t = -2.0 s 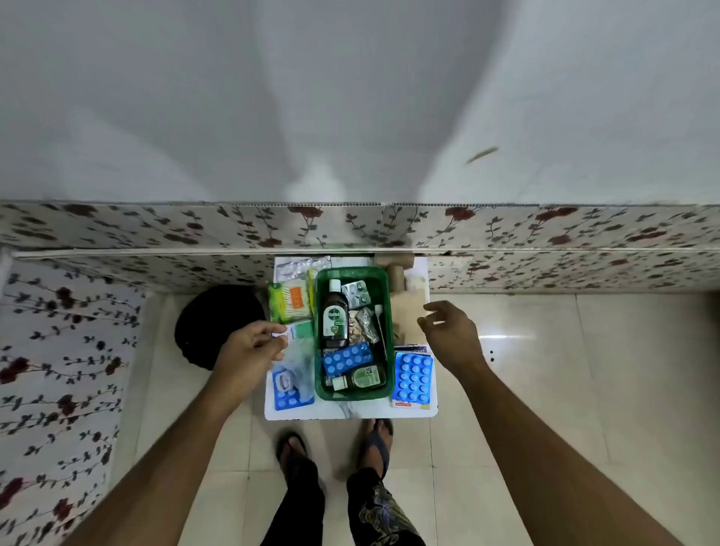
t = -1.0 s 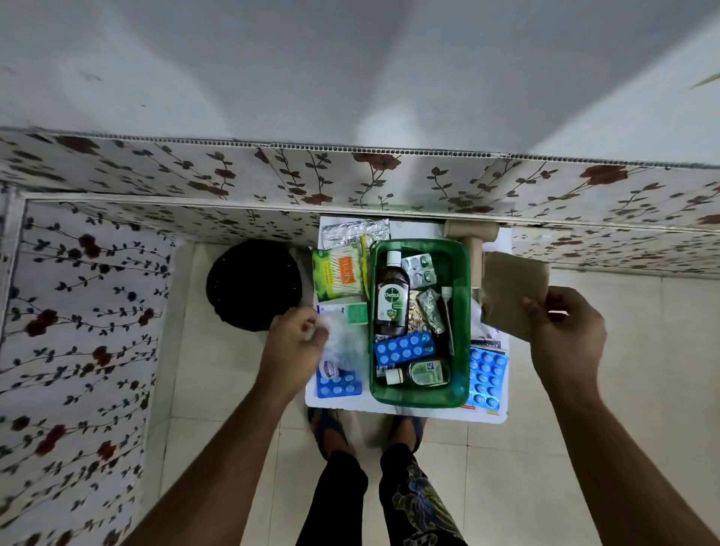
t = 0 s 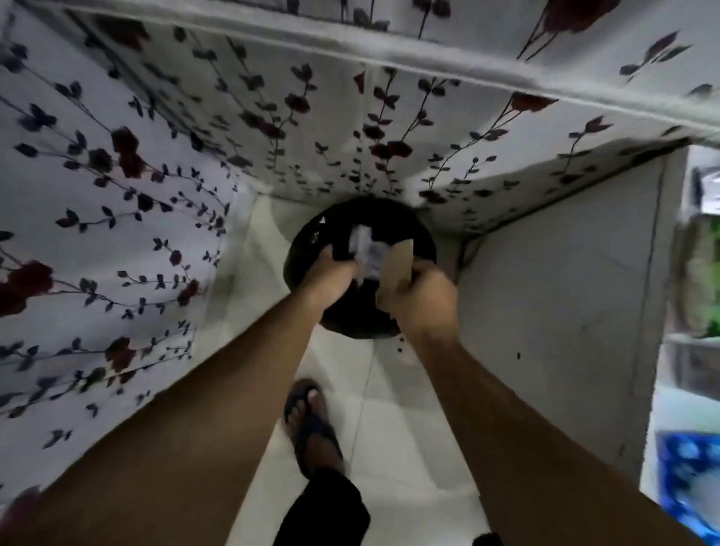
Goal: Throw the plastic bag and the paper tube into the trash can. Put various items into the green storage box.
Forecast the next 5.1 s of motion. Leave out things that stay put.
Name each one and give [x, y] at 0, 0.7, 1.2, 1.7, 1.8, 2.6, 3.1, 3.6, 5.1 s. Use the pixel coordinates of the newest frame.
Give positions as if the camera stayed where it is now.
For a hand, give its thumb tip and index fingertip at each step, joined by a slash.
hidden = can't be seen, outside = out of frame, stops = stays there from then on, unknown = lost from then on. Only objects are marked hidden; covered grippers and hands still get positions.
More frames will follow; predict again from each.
flattened brown paper tube: [395, 274] [359, 273] stops
green cotton swab packet: [702, 276] [702, 276] [702, 276] [702, 276] [702, 276] [702, 276] [702, 276] [702, 276] outside
left hand: [363, 264]/[338, 248] [469, 358]/[475, 352] outside outside outside outside outside outside outside
right hand: [397, 281]/[404, 277] outside outside outside outside outside outside outside outside

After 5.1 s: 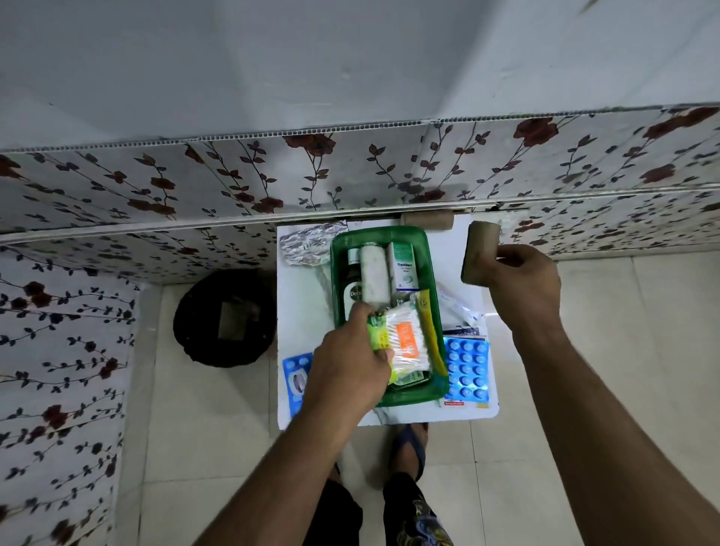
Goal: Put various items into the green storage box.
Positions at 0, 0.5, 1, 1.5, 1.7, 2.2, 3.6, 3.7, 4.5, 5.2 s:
green cotton swab packet: [405, 338] [410, 355] stops
brown bandage roll: [480, 252] [480, 277] [402, 291] [384, 312] [383, 312] [395, 312] stops
small blue-lidded jar: [298, 382] [298, 382] [298, 382] [298, 382] [298, 382] [304, 386] [351, 259] stops
blue pill blister pack: [467, 369] [467, 369] [467, 369] [467, 369] [467, 369] [467, 369] [467, 369] [467, 371] [367, 366] [369, 366]
left hand: [386, 347]/[377, 309] [371, 343]/[383, 320] [305, 296]/[317, 297] [293, 317]/[304, 315] [288, 316]/[300, 314] [313, 404]/[307, 370] [313, 279]/[318, 269] [307, 286]/[314, 275] [285, 324]/[295, 310] [305, 372]/[301, 351]
right hand: [485, 251]/[487, 249] [485, 280]/[487, 271] [405, 306]/[407, 288] [416, 317]/[406, 315] [417, 319]/[405, 313] [465, 315]/[460, 298] [466, 361]/[486, 343] [469, 362]/[487, 348] [383, 347]/[377, 327] [476, 304]/[473, 304]

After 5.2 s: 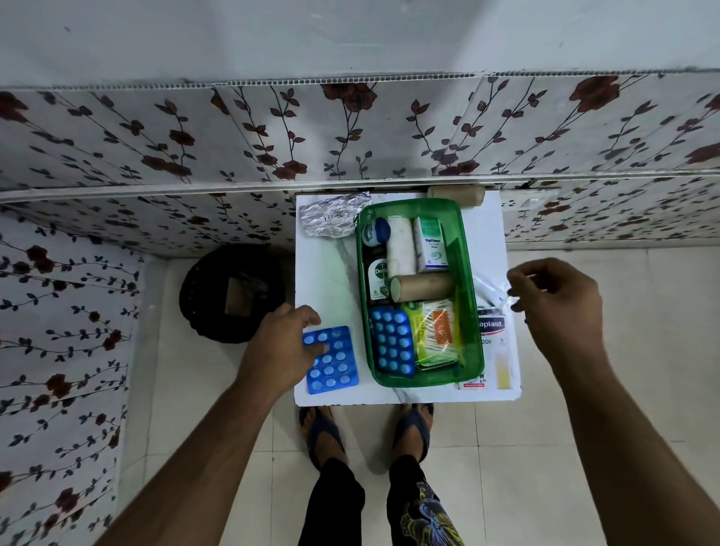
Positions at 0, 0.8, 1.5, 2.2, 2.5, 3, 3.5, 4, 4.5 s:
blue pill blister pack: [331, 359] [381, 247] [428, 244] [428, 258] stops
white ointment tube: [491, 293] [486, 286] [514, 232] [376, 283] stops
silver foil pill strip: [333, 215] [333, 215] [333, 215] [333, 215] [349, 211] [324, 219] [416, 240] [431, 240] [407, 235]
Hansaplast plaster packet: [491, 349] [491, 349] [491, 349] [491, 349] [491, 349] [500, 340] [502, 350] [511, 346] [537, 293]
left hand: [324, 346]/[321, 325] [376, 217]/[380, 202] [409, 229]/[405, 216] [302, 258]/[310, 249] [342, 239]/[335, 198] [320, 231]/[314, 217] [397, 228]/[409, 209] [420, 264]/[416, 232] [363, 224]/[373, 204]
right hand: [512, 281]/[508, 280] [489, 290]/[495, 284] [521, 248]/[528, 236] [415, 273]/[405, 269] [521, 265]/[510, 254] [489, 319]/[503, 302] [487, 334]/[504, 321] [506, 326]/[513, 317] [518, 267]/[525, 258]

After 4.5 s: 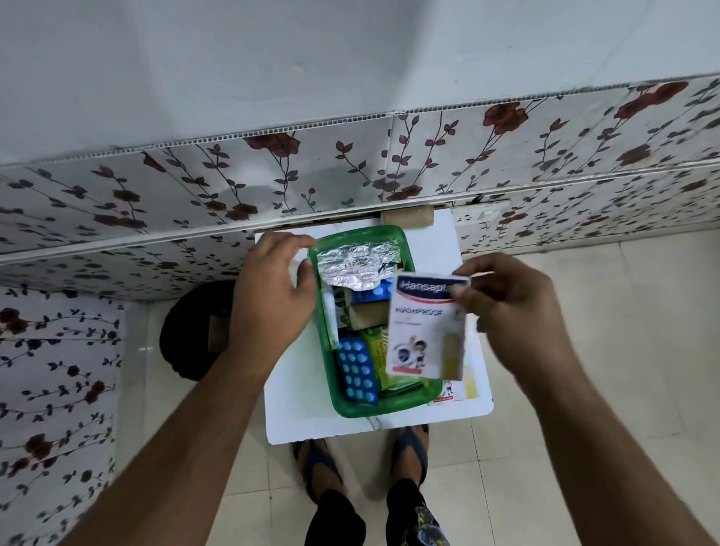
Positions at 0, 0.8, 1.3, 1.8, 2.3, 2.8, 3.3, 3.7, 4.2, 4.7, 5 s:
brown bandage roll: [407, 216] [407, 216] [400, 218] [368, 289] [334, 322] stops
Hansaplast plaster packet: [426, 326] [370, 347] [370, 354] stops
Hansaplast plaster packet: [459, 388] [459, 388] [459, 388] [459, 388] [459, 388] [450, 366] [479, 308] [367, 349] [413, 343] stops
green storage box: [375, 321] [375, 321] [375, 321] [375, 321] [375, 321] [375, 321] [375, 321] [375, 321] [375, 321] [401, 313] [426, 313]
green lid with yellow label: hidden hidden hidden hidden hidden hidden hidden hidden hidden [340, 322] [322, 322]
left hand: [304, 261]/[312, 240] [274, 299]/[288, 285] [275, 284]/[290, 270] [275, 295]/[288, 281] [272, 318]/[285, 305] [287, 324]/[301, 314] [280, 321]/[293, 312] [278, 324]/[292, 314] [294, 331]/[303, 325] [338, 335]/[332, 340] [300, 325]/[288, 340]
right hand: [453, 287]/[456, 279] [399, 342]/[383, 305] [410, 232]/[412, 209] [365, 276]/[376, 297] [347, 304]/[359, 301] [442, 369]/[482, 338] [502, 291]/[507, 286] [391, 343]/[406, 301] [421, 320]/[431, 300] [466, 317]/[460, 331] [487, 319]/[480, 333]

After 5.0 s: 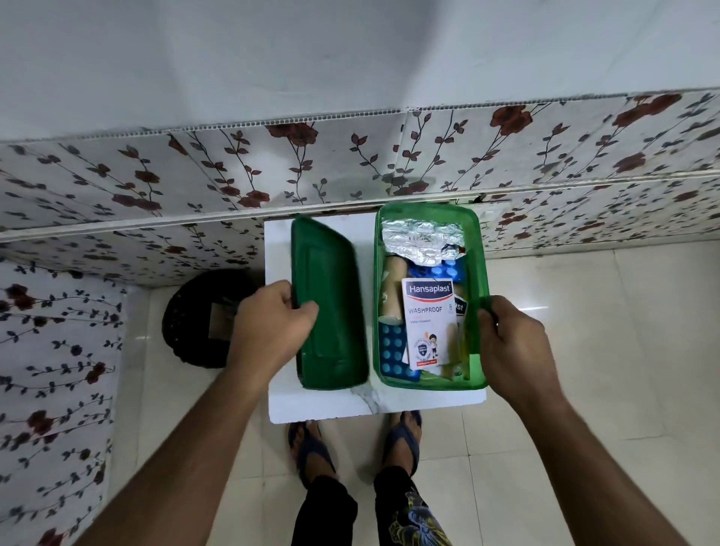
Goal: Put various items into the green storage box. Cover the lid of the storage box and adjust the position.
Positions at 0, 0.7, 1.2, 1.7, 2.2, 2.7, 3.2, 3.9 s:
green storage box: [431, 296] [385, 281] [385, 281] [385, 281] [385, 281] [369, 277] [364, 286] [365, 294]
green lid with yellow label: [328, 304] [352, 292] [362, 301] [370, 300] stops
left hand: [308, 306]/[296, 320] [410, 326]/[377, 305] [332, 263]/[314, 246] [331, 241]/[320, 231] [328, 205]/[343, 216] [336, 266]/[341, 265] [338, 295]/[335, 280] [347, 368]/[342, 339]
right hand: [486, 309]/[478, 321] [446, 285]/[426, 283] [402, 273]/[411, 264] [412, 257]/[414, 243] [402, 210]/[391, 212] [408, 261]/[404, 254] [406, 275]/[404, 262] [393, 357]/[402, 330]

